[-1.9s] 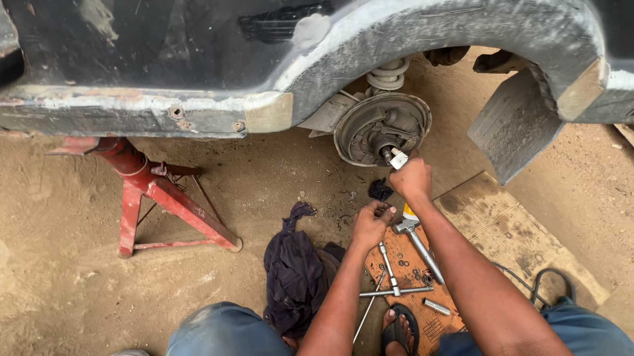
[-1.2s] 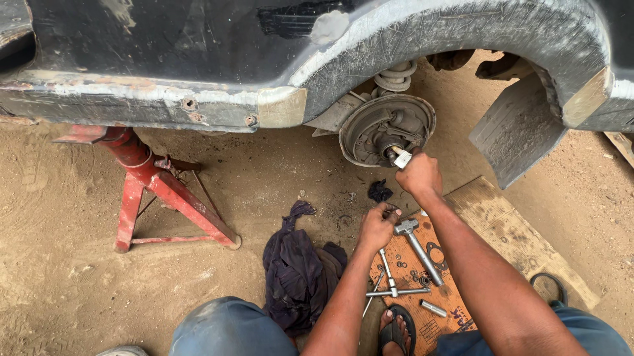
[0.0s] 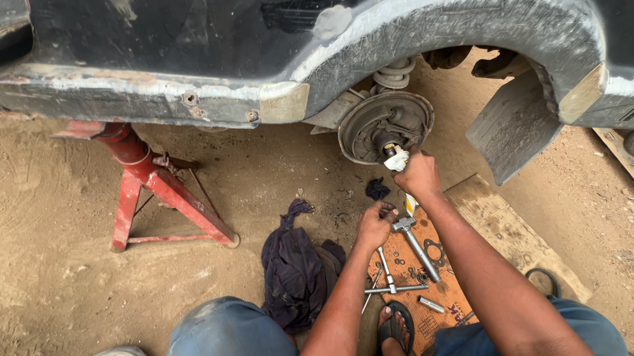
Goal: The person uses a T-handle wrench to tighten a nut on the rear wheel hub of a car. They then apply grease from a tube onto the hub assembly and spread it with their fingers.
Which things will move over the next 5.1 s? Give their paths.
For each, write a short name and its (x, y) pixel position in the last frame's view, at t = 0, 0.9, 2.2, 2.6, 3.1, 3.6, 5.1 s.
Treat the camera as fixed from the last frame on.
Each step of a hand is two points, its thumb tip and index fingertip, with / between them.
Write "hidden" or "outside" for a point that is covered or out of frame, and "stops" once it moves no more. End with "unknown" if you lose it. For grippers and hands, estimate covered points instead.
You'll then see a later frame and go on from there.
white and yellow grease tube: (402, 175) (403, 160) (385, 195) (378, 195) (375, 194) (375, 192) (346, 195)
left hand: (395, 214)/(394, 213) (393, 211)/(392, 210) (389, 164)/(405, 110) (396, 167)/(424, 117) (395, 169)/(421, 120) (394, 168)/(420, 120) (354, 206)/(344, 168)
right hand: (397, 174)/(412, 150) (405, 169)/(411, 155) (382, 174)/(398, 163) (381, 175)/(386, 162) (375, 177)/(374, 172) (376, 176)/(373, 173) (353, 168)/(350, 170)

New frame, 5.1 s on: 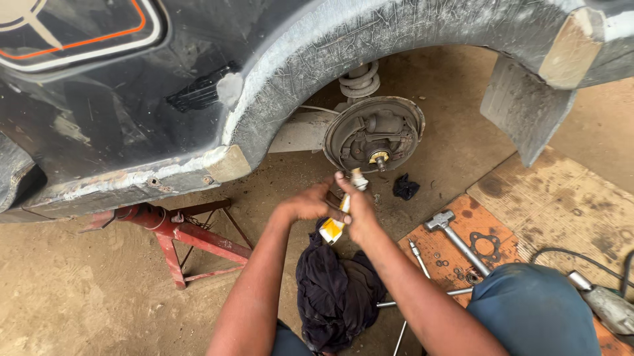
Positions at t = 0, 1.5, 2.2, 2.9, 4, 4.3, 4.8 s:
white and yellow grease tube: (341, 210) (315, 212) (301, 202) (301, 206) (280, 211) stops
left hand: (344, 223)/(334, 183) (312, 226)/(319, 195) (304, 219)/(306, 178) (301, 222)/(306, 175) (285, 230)/(286, 188) stops
right hand: (341, 182)/(345, 182) (350, 172)/(377, 168) (388, 183)/(387, 154) (374, 198)/(390, 170) (411, 114)/(398, 112) (407, 119)/(401, 120) (404, 152)/(389, 159)

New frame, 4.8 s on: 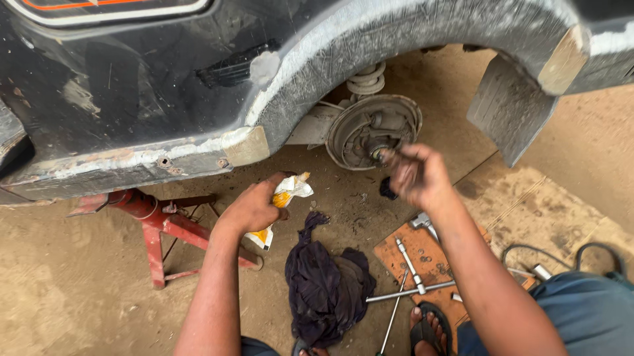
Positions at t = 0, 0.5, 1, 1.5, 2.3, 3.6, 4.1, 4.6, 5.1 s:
left hand: (285, 217)/(287, 181) (287, 215)/(292, 176) (286, 218)/(290, 177) (280, 215)/(290, 176) (284, 217)/(293, 177) (276, 227)/(275, 186) (273, 221)/(273, 179) (273, 221)/(276, 181) (275, 223)/(280, 185)
right hand: (404, 149)/(388, 155) (402, 187)/(386, 153) (406, 181)/(383, 156) (410, 183)/(385, 154) (406, 172)/(383, 149) (382, 112)/(393, 126) (388, 162)/(385, 149) (406, 182)/(383, 153) (387, 182)/(377, 161)

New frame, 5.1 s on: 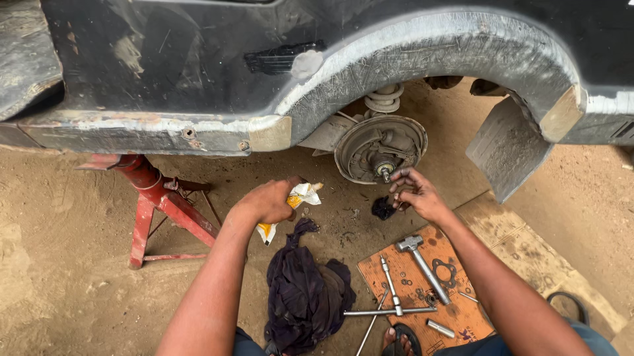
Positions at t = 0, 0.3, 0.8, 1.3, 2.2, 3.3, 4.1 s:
white and yellow grease tube: (293, 202) (289, 200) (295, 198) (301, 201) (321, 199) stops
left hand: (289, 214)/(298, 179) (286, 212)/(295, 177) (289, 214)/(296, 178) (294, 213)/(304, 181) (305, 213)/(319, 181) stops
right hand: (396, 194)/(389, 172) (400, 200)/(384, 174) (378, 217)/(389, 186) (385, 210)/(395, 184) (381, 211)/(392, 173) (394, 189)/(384, 183) (401, 192)/(385, 185)

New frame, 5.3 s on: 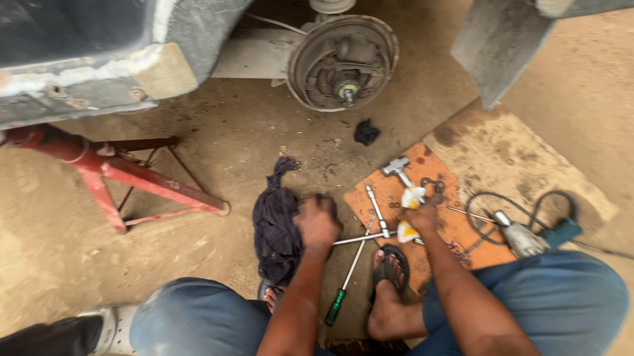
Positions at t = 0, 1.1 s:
white and yellow grease tube: (410, 212) (434, 233)
large dark purple cloth: (282, 227) (294, 234)
left hand: (336, 224)/(326, 204) (250, 217)/(250, 212)
right hand: (404, 203)/(428, 186) (269, 235)/(250, 231)

